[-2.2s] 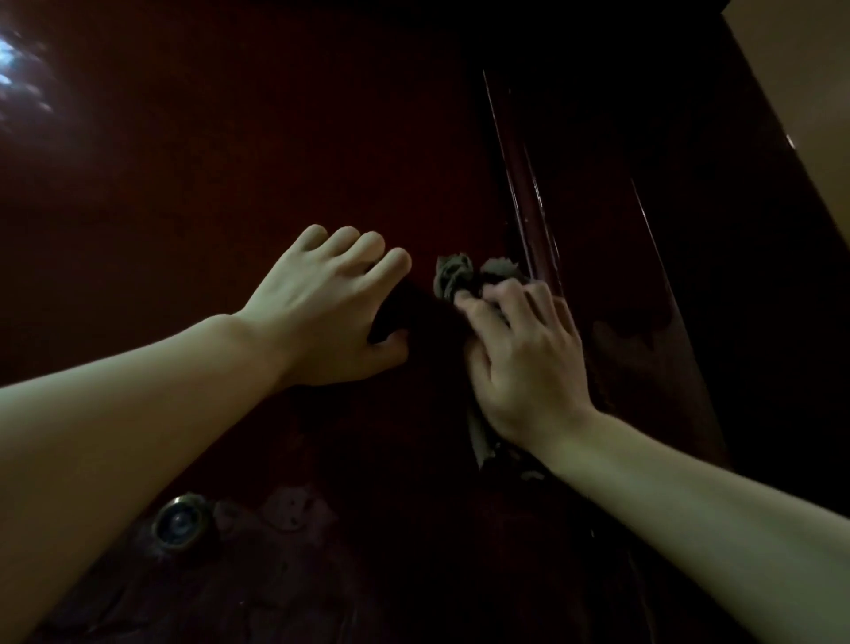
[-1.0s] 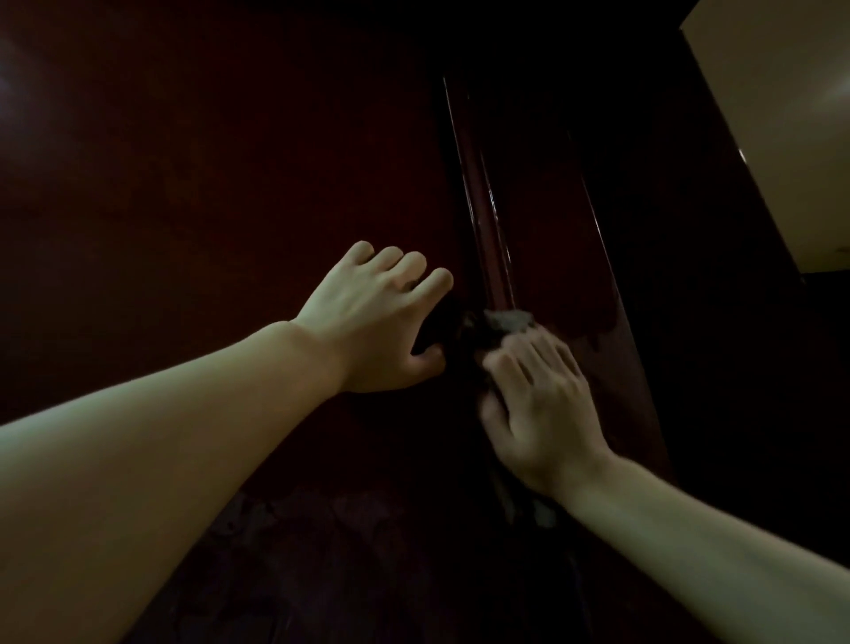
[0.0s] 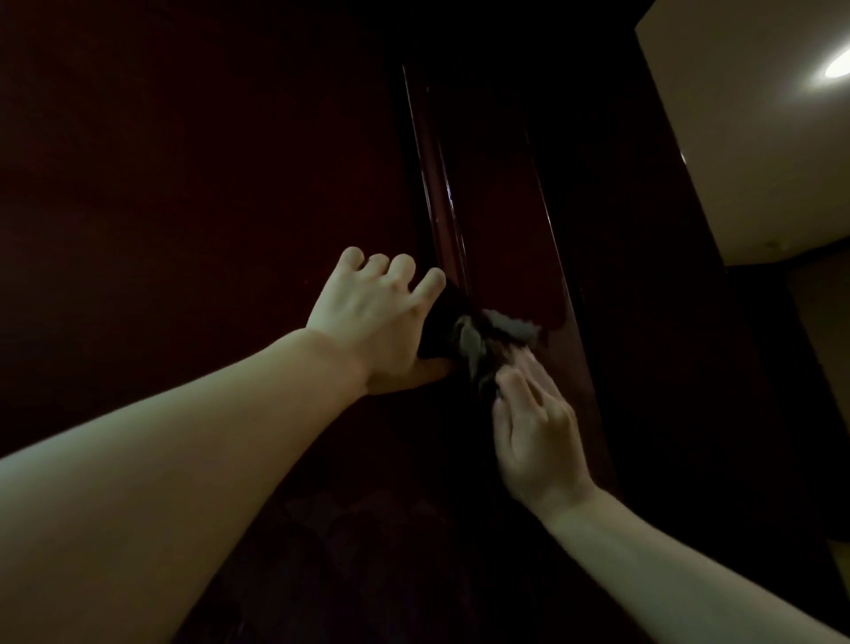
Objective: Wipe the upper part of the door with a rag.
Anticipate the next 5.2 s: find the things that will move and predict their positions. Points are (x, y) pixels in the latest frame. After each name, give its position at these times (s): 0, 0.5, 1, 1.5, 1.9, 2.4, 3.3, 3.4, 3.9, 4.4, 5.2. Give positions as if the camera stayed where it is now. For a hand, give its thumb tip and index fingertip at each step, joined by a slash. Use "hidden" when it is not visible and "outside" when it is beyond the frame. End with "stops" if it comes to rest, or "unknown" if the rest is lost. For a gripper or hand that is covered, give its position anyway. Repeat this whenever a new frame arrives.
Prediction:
gray rag: (489, 343) (516, 305) (543, 285) (559, 260) (566, 279) (514, 358) (505, 501) (503, 503) (483, 532) (468, 554) (414, 439)
left hand: (469, 359)/(444, 259) (500, 334)/(457, 242) (535, 346)/(502, 287) (527, 359)/(500, 298) (530, 363)/(502, 299) (499, 385)/(463, 316) (462, 432)/(426, 367) (460, 431)/(427, 365) (405, 423)/(381, 370) (394, 440)/(372, 387) (354, 472)/(353, 396)
right hand: (502, 387)/(488, 374) (526, 336)/(529, 309) (536, 315)/(543, 314) (550, 273)/(555, 276) (560, 300)/(563, 297) (530, 391)/(523, 388) (528, 528)/(513, 510) (526, 518)/(509, 502) (503, 554)/(494, 538) (503, 579)/(489, 562) (442, 489)/(418, 453)

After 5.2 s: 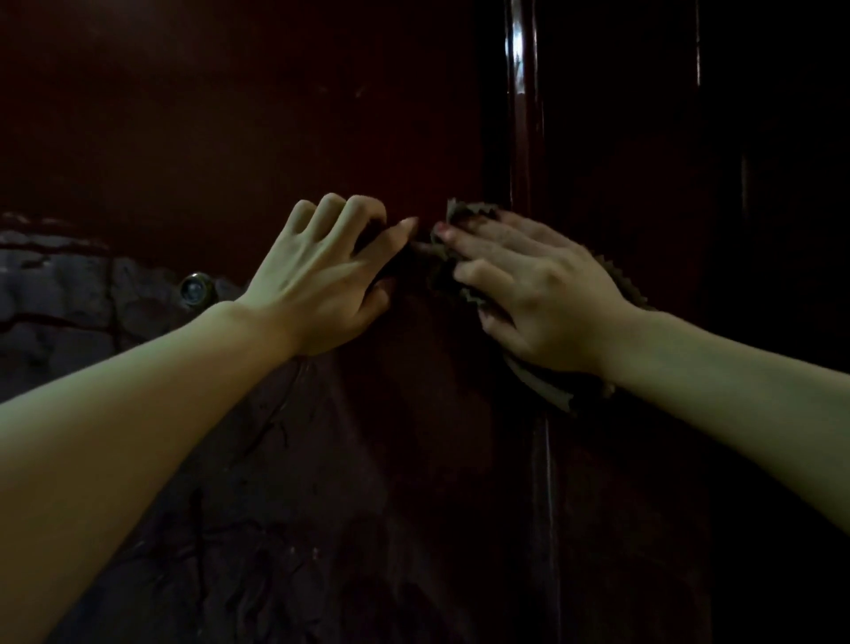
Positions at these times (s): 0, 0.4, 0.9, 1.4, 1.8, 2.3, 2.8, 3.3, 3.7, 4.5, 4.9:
gray rag: (454, 259) (424, 336) (366, 318) (334, 308) (293, 338) (238, 334) (198, 349) (142, 348) (103, 330) (40, 263) (22, 341)
left hand: (391, 277)/(399, 213) (357, 289)/(357, 222) (310, 335)/(297, 244) (274, 357)/(254, 256) (249, 346)/(230, 252) (187, 339)/(163, 248) (125, 344)/(97, 258) (104, 348)/(87, 264) (78, 335)/(52, 258) outside outside
right hand: (475, 306)/(461, 275) (454, 367)/(440, 344) (394, 358)/(386, 329) (362, 350)/(355, 319) (313, 378)/(307, 348) (257, 377)/(257, 344) (219, 393)/(215, 359) (158, 390)/(158, 362) (124, 375)/(130, 343) (57, 315)/(72, 280) (29, 385)/(43, 358)

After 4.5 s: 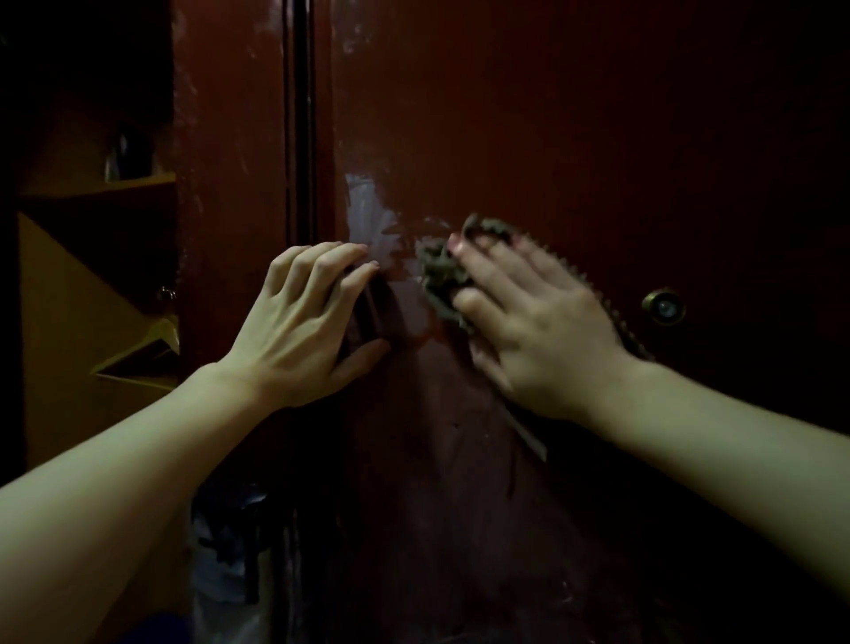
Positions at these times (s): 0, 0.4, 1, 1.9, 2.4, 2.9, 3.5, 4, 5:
gray rag: (446, 274) (404, 356) (371, 309) (313, 256) (317, 282) (323, 306) (359, 393) (370, 364) (417, 399)
left hand: (389, 331)/(364, 256) (342, 354)/(329, 280) (333, 357)/(323, 290) (313, 350)/(300, 310) (316, 361)/(301, 309) (326, 387)/(299, 315) (331, 393)/(302, 324) (343, 444)/(321, 361) (383, 451)/(371, 371)
right hand: (471, 331)/(465, 292) (426, 406)/(422, 375) (390, 356)/(387, 324) (326, 294)/(336, 272) (333, 317)/(338, 296) (346, 345)/(344, 325) (382, 434)/(377, 414) (383, 413)/(385, 390) (424, 444)/(432, 428)

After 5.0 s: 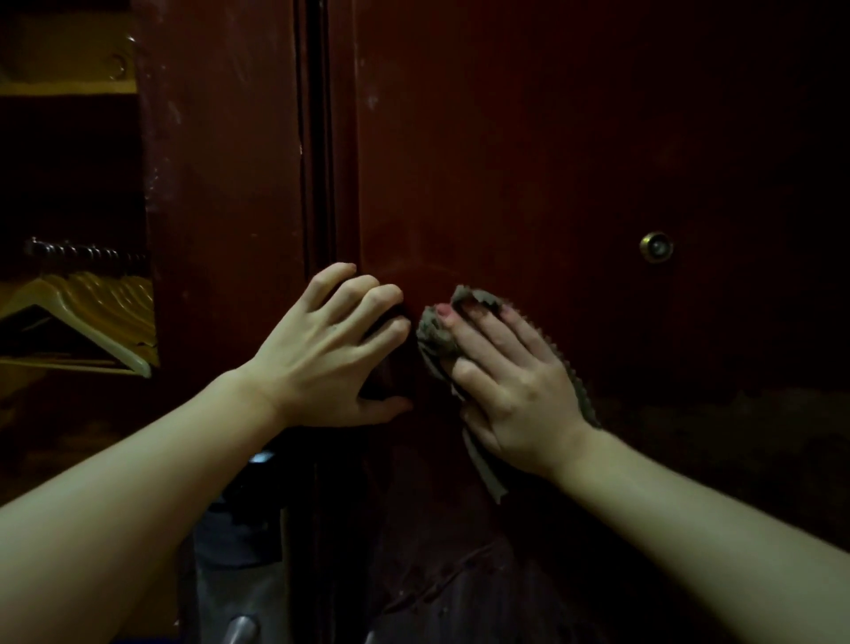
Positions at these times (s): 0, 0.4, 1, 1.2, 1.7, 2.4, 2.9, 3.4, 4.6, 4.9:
gray rag: (441, 337) (490, 310) (570, 337) (584, 402) (645, 391) (733, 325) (790, 312) outside outside outside
left hand: (410, 390)/(394, 312) (451, 390)/(440, 313) (544, 388)/(524, 319) (575, 402)/(559, 339) (642, 408)/(629, 347) (694, 396)/(670, 334) (755, 401)/(736, 340) (815, 400)/(789, 340) outside/(848, 337) outside
right hand: (457, 377)/(453, 366) (500, 359)/(501, 336) (567, 393)/(572, 373) (589, 450)/(594, 427) (648, 432)/(651, 409) (737, 362)/(740, 343) (787, 349)/(793, 328) (848, 353)/outside outside outside

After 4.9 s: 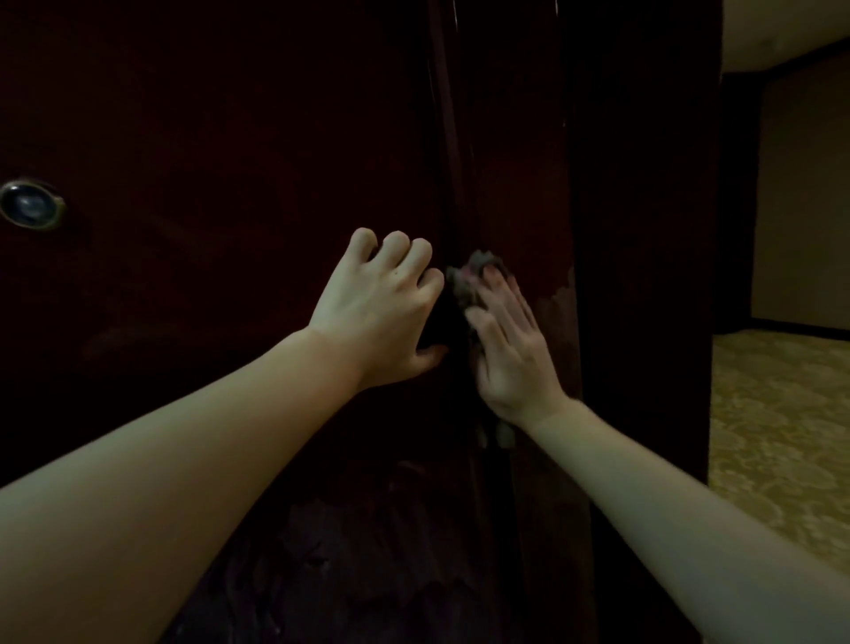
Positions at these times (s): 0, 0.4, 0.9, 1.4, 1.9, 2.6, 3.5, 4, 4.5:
gray rag: (467, 285) (485, 354) (529, 354) (540, 326) (527, 300) (512, 412) (502, 385) (506, 445) (456, 440)
left hand: (446, 344)/(418, 273) (475, 337)/(416, 281) (496, 342)/(454, 280) (491, 343)/(449, 285) (493, 344)/(448, 286) (472, 409)/(444, 324) (511, 470)/(450, 382) (493, 470)/(432, 374) (435, 494)/(368, 405)
right hand: (471, 328)/(462, 308) (485, 384)/(476, 359) (530, 381)/(524, 345) (544, 352)/(539, 324) (535, 330)/(532, 307) (534, 422)/(529, 423) (512, 414)/(515, 402) (517, 470)/(519, 461) (469, 458)/(465, 443)

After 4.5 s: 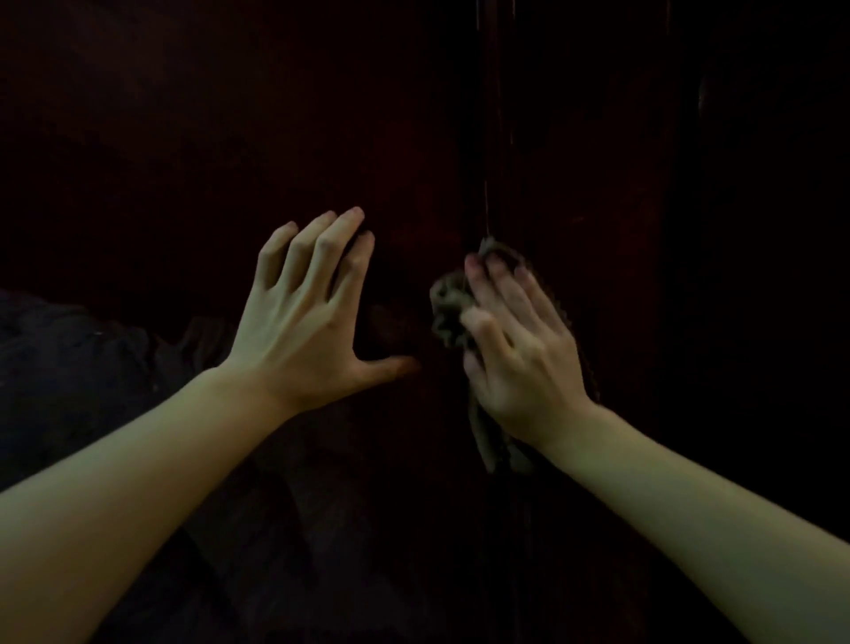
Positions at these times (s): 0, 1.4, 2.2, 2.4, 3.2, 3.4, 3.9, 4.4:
gray rag: (453, 305) (284, 329) (209, 375) (130, 320) (80, 382) (14, 344) outside outside
left hand: (413, 356)/(356, 236) (198, 367)/(155, 259) (81, 369)/(38, 256) (47, 379)/(5, 260) outside outside outside outside
right hand: (468, 334)/(463, 311) (291, 373)/(288, 337) (212, 416)/(225, 388) (137, 369)/(151, 340) (77, 428)/(94, 399) (13, 394)/(28, 366) outside outside

